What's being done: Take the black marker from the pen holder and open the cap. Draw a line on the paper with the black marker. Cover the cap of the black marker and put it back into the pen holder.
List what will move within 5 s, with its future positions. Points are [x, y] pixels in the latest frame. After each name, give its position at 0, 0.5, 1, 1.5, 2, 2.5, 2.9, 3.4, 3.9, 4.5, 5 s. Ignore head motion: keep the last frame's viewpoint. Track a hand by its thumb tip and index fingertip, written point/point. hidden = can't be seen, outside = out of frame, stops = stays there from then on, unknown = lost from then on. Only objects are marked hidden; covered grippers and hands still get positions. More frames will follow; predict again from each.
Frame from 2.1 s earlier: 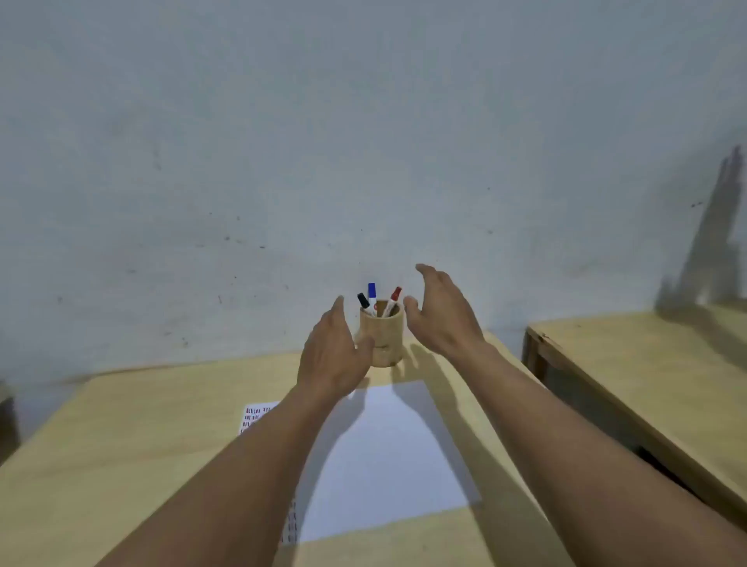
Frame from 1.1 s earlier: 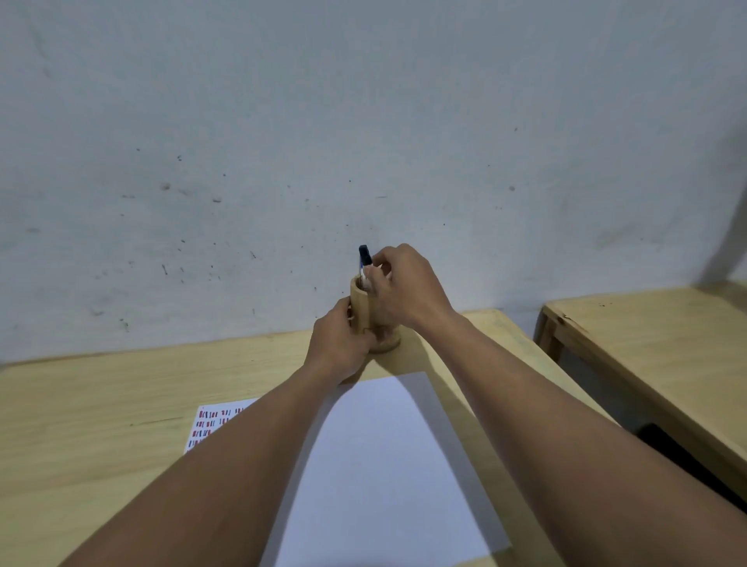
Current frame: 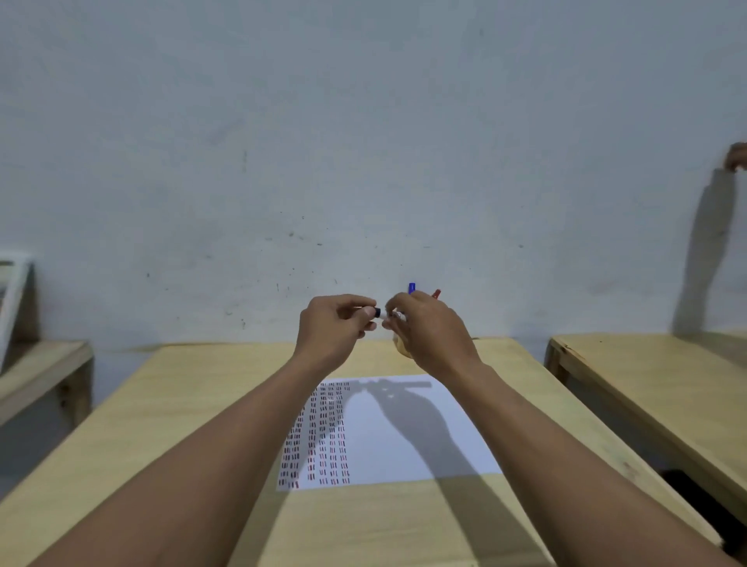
black marker: [386, 313] [392, 324] [375, 336] [372, 342] [377, 350] [373, 362] [373, 362] [381, 347] [377, 348] [375, 334] [381, 339]
black marker cap: [376, 312] [346, 323] [312, 337] [293, 363] [277, 385] [277, 385] [277, 385] [277, 385] [306, 352] [333, 334] [345, 332]
left hand: [367, 310]/[374, 307] [338, 320]/[346, 319] [306, 329]/[312, 338] [273, 387]/[273, 384] [255, 406]/[251, 386] [264, 407]/[258, 382] [266, 407]/[258, 381] [281, 383]/[283, 359] [302, 347]/[305, 346] [331, 327]/[333, 329] [341, 324]/[344, 325]
right hand: [386, 315]/[388, 307] [362, 313]/[358, 324] [351, 327]/[344, 337] [349, 341]/[344, 350] [355, 361]/[357, 373] [352, 374]/[360, 390] [352, 376]/[361, 392] [355, 350]/[363, 358] [362, 344]/[359, 350] [363, 325]/[357, 333] [368, 326]/[386, 327]

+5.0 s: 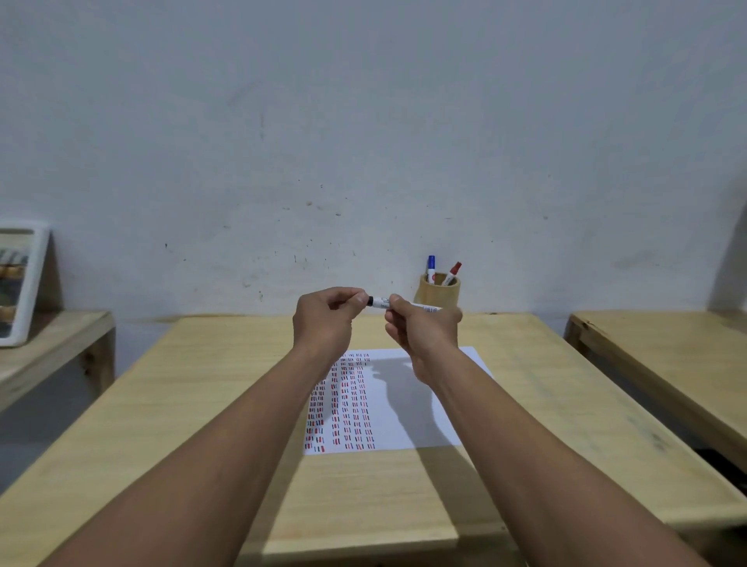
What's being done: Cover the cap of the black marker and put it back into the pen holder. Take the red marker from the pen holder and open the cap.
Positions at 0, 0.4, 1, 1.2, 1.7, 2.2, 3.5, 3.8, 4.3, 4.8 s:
black marker: [407, 306] [409, 299] [450, 257] [452, 245] [432, 276] stops
black marker cap: [369, 300] [385, 283] [459, 227] [457, 216] [429, 266] stops
red marker: [448, 278] [448, 278] [448, 278] [448, 278] [447, 277] [447, 276] [465, 242] [442, 260] [405, 279] [419, 294]
red marker cap: [455, 268] [455, 268] hidden hidden hidden [452, 266] [460, 214] [423, 244] [401, 267] [375, 293]
left hand: [365, 292]/[368, 293] [382, 268]/[384, 267] [418, 288]/[409, 278] [441, 301]/[412, 279] [447, 312]/[427, 298] [445, 309]/[427, 296] [439, 299]/[411, 278] [389, 266]/[386, 257] [381, 275]/[385, 272] [369, 287]/[374, 294]
right hand: [392, 295]/[409, 296] [402, 299]/[403, 299] [451, 249]/[451, 247] [454, 234]/[453, 232] [434, 275]/[436, 284] [447, 280]/[448, 279] [465, 220]/[466, 219] [437, 248]/[433, 250] [416, 284]/[414, 283] [386, 287]/[384, 297]

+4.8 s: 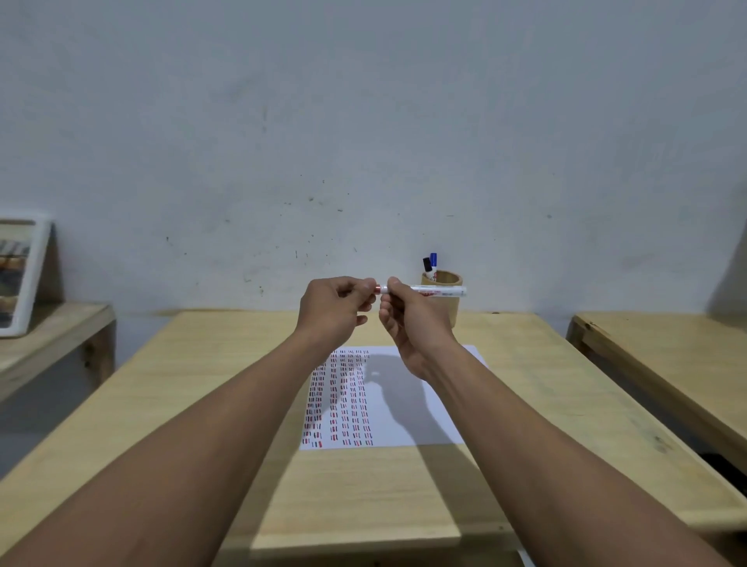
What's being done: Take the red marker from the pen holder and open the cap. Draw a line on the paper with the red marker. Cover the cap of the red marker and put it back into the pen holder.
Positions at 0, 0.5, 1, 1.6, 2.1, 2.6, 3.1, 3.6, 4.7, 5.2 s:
red marker: [420, 290] [409, 306] [402, 317] [399, 332] [400, 333] [412, 319] [409, 315] [414, 302] [462, 262] [452, 254]
red marker cap: [376, 289] [333, 320] [298, 346] [302, 350] [302, 350] [301, 347] [346, 312] [371, 301] [460, 229] [455, 232]
left hand: [370, 282]/[375, 289] [307, 332]/[307, 325] [298, 345]/[292, 323] [295, 372]/[287, 350] [296, 372]/[287, 351] [301, 346]/[305, 337] [339, 306]/[344, 309] [364, 296]/[369, 300] [412, 274]/[411, 275] [455, 301]/[427, 282]
right hand: [387, 282]/[384, 293] [377, 313]/[374, 317] [379, 332]/[381, 335] [375, 344]/[378, 359] [376, 347]/[380, 362] [391, 321]/[389, 328] [390, 310]/[389, 315] [393, 295]/[394, 303] [452, 251]/[452, 262] [449, 251]/[448, 264]

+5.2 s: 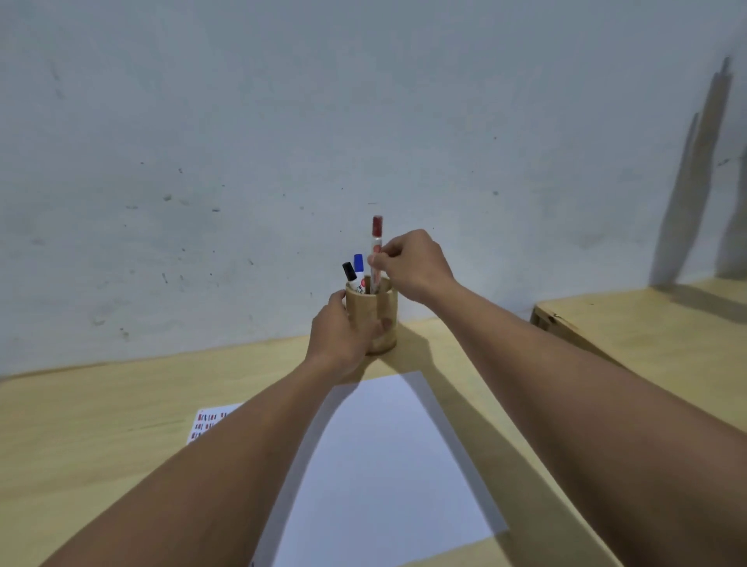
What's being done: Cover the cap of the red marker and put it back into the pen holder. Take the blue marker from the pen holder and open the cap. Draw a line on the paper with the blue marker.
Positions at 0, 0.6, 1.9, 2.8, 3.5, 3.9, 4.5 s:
red marker: [376, 256] [365, 282] [352, 281] stops
red marker cap: [377, 226] [360, 268] [351, 271] stops
blue marker: [361, 278] [361, 278] [367, 265] [347, 260] [342, 292] [303, 307] [301, 348]
blue marker cap: [358, 263] [358, 263] [363, 252] [331, 248] [284, 280] [187, 347] [175, 386]
left hand: [389, 317]/[354, 293] [381, 321]/[358, 298] [389, 318]/[359, 296] [313, 238]/[317, 220] [275, 268]/[281, 275] [191, 326]/[193, 337] [171, 418]/[169, 399]
right hand: [373, 252]/[376, 268] [384, 267]/[372, 274] [369, 263]/[368, 272] [337, 248]/[338, 253] [295, 266]/[290, 288] [254, 320]/[253, 325] [266, 367]/[266, 377]

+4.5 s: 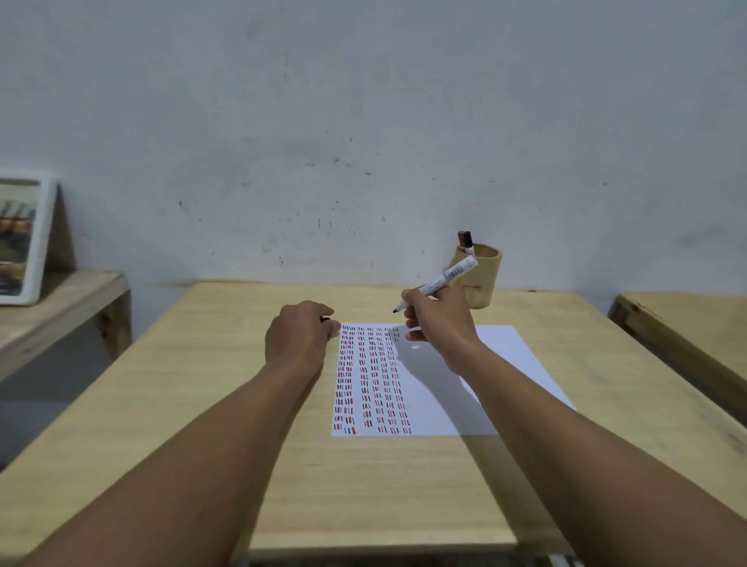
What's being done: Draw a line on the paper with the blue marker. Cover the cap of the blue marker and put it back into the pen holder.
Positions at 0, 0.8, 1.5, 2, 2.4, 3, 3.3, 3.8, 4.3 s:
blue marker: [438, 283] [438, 307] [442, 306] [452, 299] [441, 293] [458, 274] [465, 272] [484, 264] [514, 210]
blue marker cap: [350, 294] [327, 326] [327, 326] [326, 329] [361, 291] [407, 270] [420, 262] [457, 239] [516, 173]
left hand: [334, 320]/[328, 308] [320, 352]/[311, 326] [321, 353]/[309, 328] [314, 323]/[323, 318] [349, 288]/[359, 286] [393, 272]/[401, 274] [408, 263]/[414, 266] [448, 227]/[459, 233] [472, 259]/[454, 244]
right hand: [409, 294]/[405, 302] [413, 320]/[415, 334] [416, 320]/[417, 335] [431, 300]/[427, 305] [432, 289]/[427, 292] [449, 266]/[445, 272] [453, 262]/[448, 272] [473, 272]/[472, 264] [514, 199]/[506, 210]

